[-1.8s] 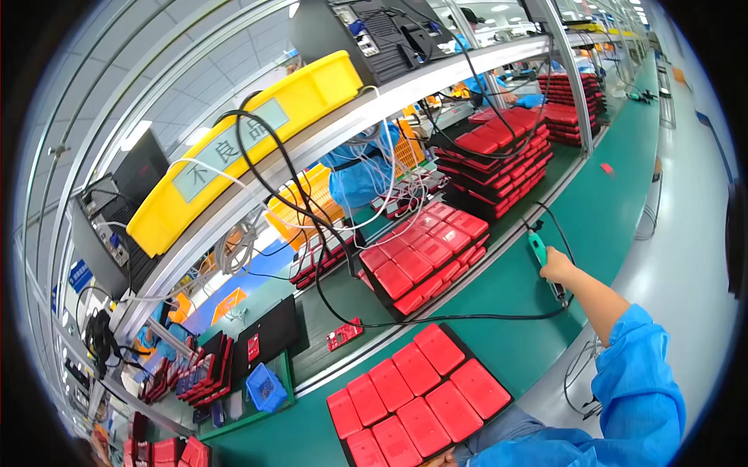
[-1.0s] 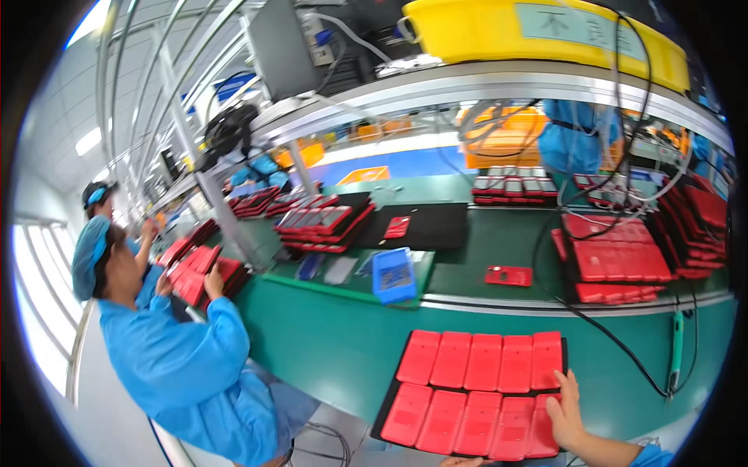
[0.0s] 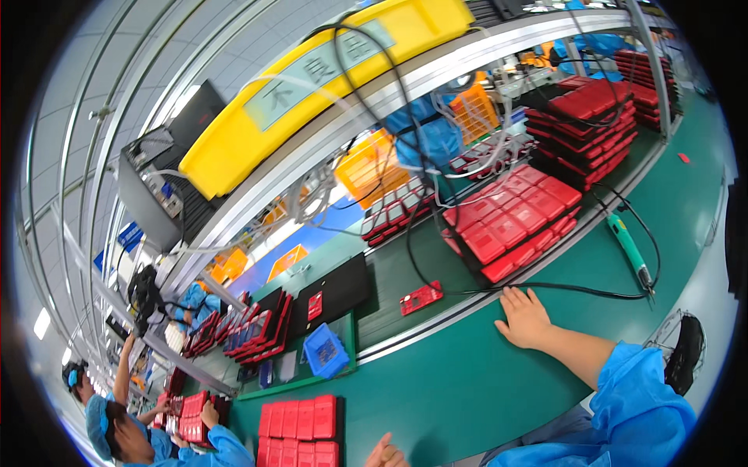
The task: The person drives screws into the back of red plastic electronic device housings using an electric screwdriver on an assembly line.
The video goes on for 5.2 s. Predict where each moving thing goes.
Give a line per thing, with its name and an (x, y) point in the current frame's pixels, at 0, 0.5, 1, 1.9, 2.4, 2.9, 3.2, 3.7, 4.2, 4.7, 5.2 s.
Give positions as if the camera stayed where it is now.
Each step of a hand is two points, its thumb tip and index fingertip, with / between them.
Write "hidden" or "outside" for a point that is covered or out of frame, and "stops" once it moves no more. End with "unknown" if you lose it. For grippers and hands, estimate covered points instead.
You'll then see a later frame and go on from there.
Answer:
stack of black trays of red housings: (512, 219) (512, 219) (512, 219) (505, 223) (506, 225) (521, 272) (515, 343) (498, 376) (495, 385) stops
left hand: (380, 447)/(388, 436) (463, 343)/(475, 336) (459, 309)/(468, 302) (462, 281)/(465, 281) (455, 279)/(452, 288) (449, 340)/(443, 347) (431, 430)/(419, 442) (395, 453)/(410, 445) (408, 466)/outside outside (406, 445)/(420, 439)
right hand: (499, 324)/(506, 295) (538, 291)/(536, 285) (599, 186)/(604, 178) (567, 181)/(565, 194) (557, 192)/(561, 201) (583, 250)/(582, 263) (594, 326)/(591, 318) (588, 358)/(584, 343) (586, 352)/(578, 321) (526, 459)/(516, 439) outside

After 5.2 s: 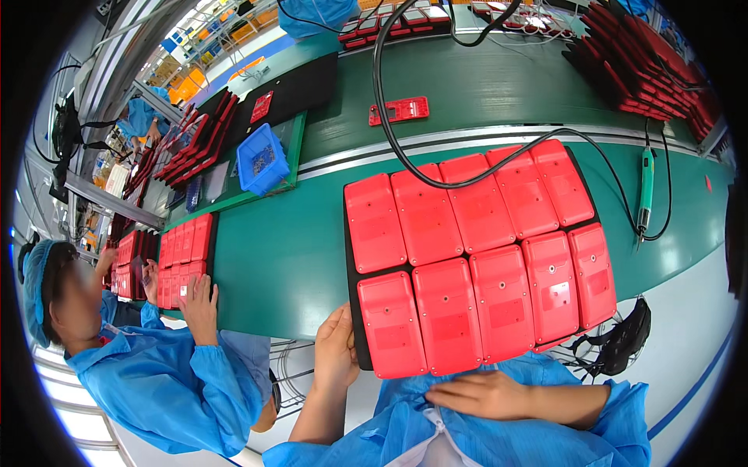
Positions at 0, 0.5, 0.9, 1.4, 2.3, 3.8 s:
green electric screwdriver: (646, 189) (646, 189) (646, 189) (646, 189) (646, 189) (661, 163)
stack of black trays of red housings: (477, 259) (474, 251) (468, 247) (461, 238) (485, 240) (485, 240)
left hand: (346, 307)/(365, 302) (352, 293)/(370, 294) (346, 307)/(358, 316) (330, 293)/(339, 299) (416, 209)/(448, 215) (516, 222)/(528, 226)
right hand: (459, 405)/(432, 397) (442, 388)/(417, 368) (535, 359)/(534, 347) (559, 412)/(539, 409) (552, 118)/(557, 114) (658, 184)/(644, 160)

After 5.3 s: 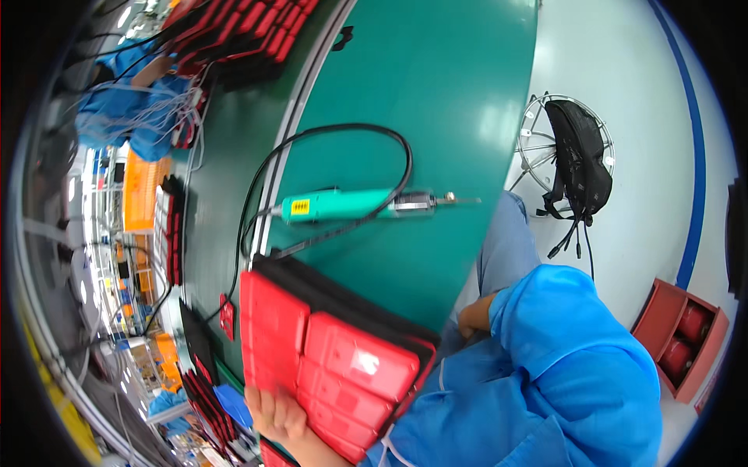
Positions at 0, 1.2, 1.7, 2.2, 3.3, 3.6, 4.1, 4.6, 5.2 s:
green electric screwdriver: (356, 205) (356, 205) (362, 200) (354, 189) (180, 332) (184, 416) (180, 436) (182, 426) (197, 282)
handful of small dark screws: hidden hidden hidden hidden (298, 386) (300, 391) (302, 392) (293, 395) (282, 399)
left hand: (255, 401)/(257, 412) (262, 398)/(265, 394) (259, 390)/(263, 388) (259, 375)/(260, 375) (277, 361)/(288, 367) (277, 365)/(290, 370) (279, 365)/(295, 372) (279, 371)/(293, 364) (261, 379)/(266, 376)
right hand: (447, 335)/(446, 328) (451, 343)/(434, 336) (412, 254)/(376, 227) (382, 214)/(356, 185) (144, 410)/(129, 348) (161, 464)/(144, 411) outside/(152, 427) (170, 457)/(149, 418) (184, 357)/(163, 333)

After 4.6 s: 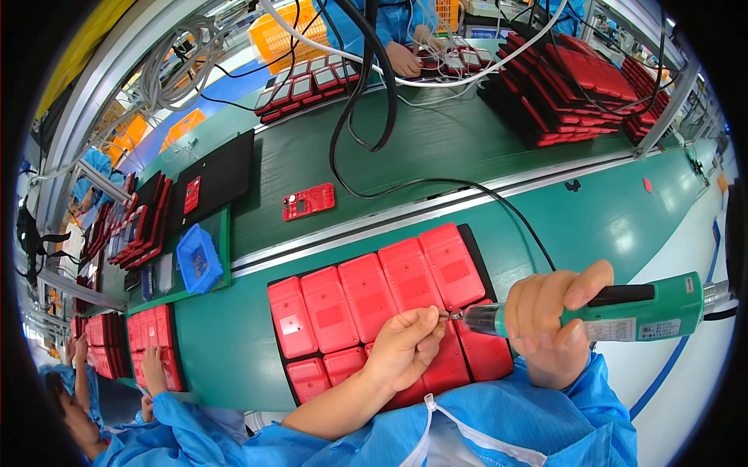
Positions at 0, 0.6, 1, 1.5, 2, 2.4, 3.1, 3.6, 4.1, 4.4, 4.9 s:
green electric screwdriver: (596, 313) (579, 256) (574, 259) (558, 258) (551, 225) (568, 230) (563, 229) (551, 214) (556, 199) (549, 201) (550, 214)
handful of small dark screws: (411, 333) (394, 328) (396, 324) (398, 325) (405, 324) (406, 327) (403, 318) stops
left hand: (428, 308)/(446, 313) (387, 296)/(406, 300) (395, 296)/(409, 288) (392, 292)/(406, 295) (401, 295)/(414, 299) (407, 295)/(421, 301) (399, 292)/(414, 298) stops
right hand: (571, 329)/(582, 289) (517, 256)/(533, 232) (506, 262)/(521, 237) (490, 254)/(509, 247) (480, 241)/(494, 216) (500, 237)/(521, 202) (493, 238)/(515, 210) (486, 252)/(500, 223) (505, 244)/(511, 211) (494, 249)/(502, 218) (493, 268)/(498, 240)

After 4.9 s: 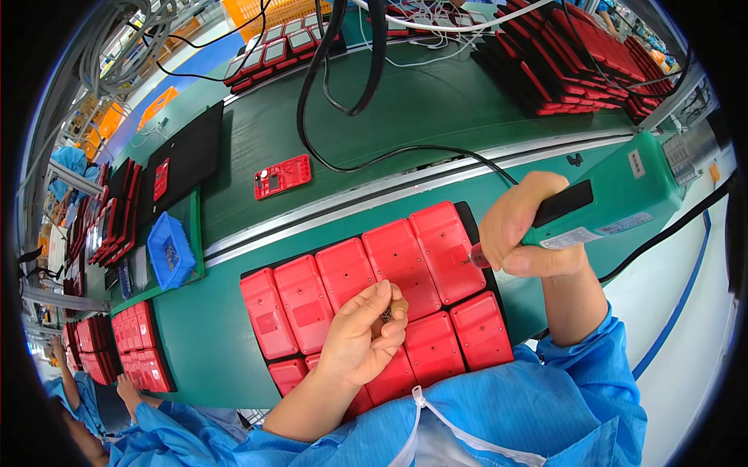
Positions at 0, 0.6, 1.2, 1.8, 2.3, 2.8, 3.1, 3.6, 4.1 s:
green electric screwdriver: (587, 210) (592, 208) (594, 207) (585, 205) (582, 227) (578, 202) (577, 214) (632, 302) (598, 357)
right hand: (505, 269)/(512, 234) (513, 266)/(524, 234) (516, 265)/(527, 231) (504, 254)/(515, 218) (481, 264)/(506, 200) (484, 233)/(505, 213) (485, 257)/(493, 227) (635, 333)/(651, 275) (536, 392)/(587, 334)

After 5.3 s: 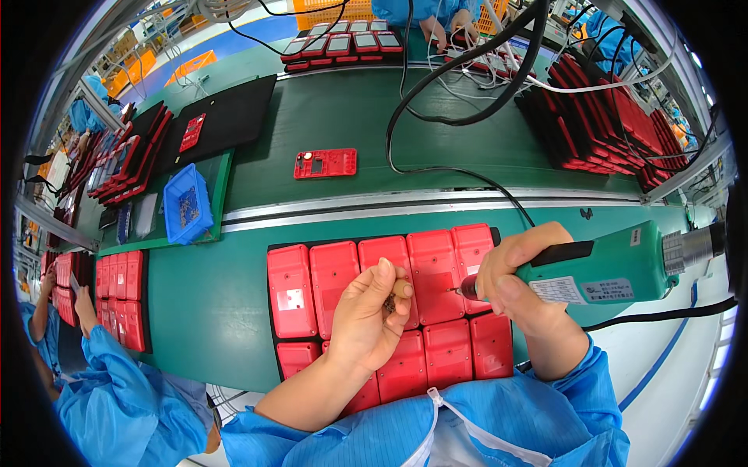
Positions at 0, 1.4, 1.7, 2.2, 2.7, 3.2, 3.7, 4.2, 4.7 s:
green electric screwdriver: (579, 271) (635, 334) (610, 366) (595, 380) (599, 372) (606, 365) (612, 362) (615, 364) (630, 331)
handful of small dark screws: (389, 304) (406, 313) (410, 310) (408, 313) (409, 311) (409, 315) (410, 320) (416, 321) (418, 322)
left hand: (379, 262)/(398, 272) (408, 274)/(422, 280) (403, 269)/(426, 287) (399, 270)/(424, 291) (399, 267)/(424, 289) (408, 269)/(427, 294) (414, 275)/(429, 305) stops
right hand: (493, 284)/(511, 252) (590, 332)/(613, 300) (543, 360)/(582, 346) (532, 384)/(573, 360) (550, 380)/(587, 351) (562, 378)/(596, 339) (565, 379)/(596, 343) (566, 385)/(592, 354) (614, 336)/(622, 310)

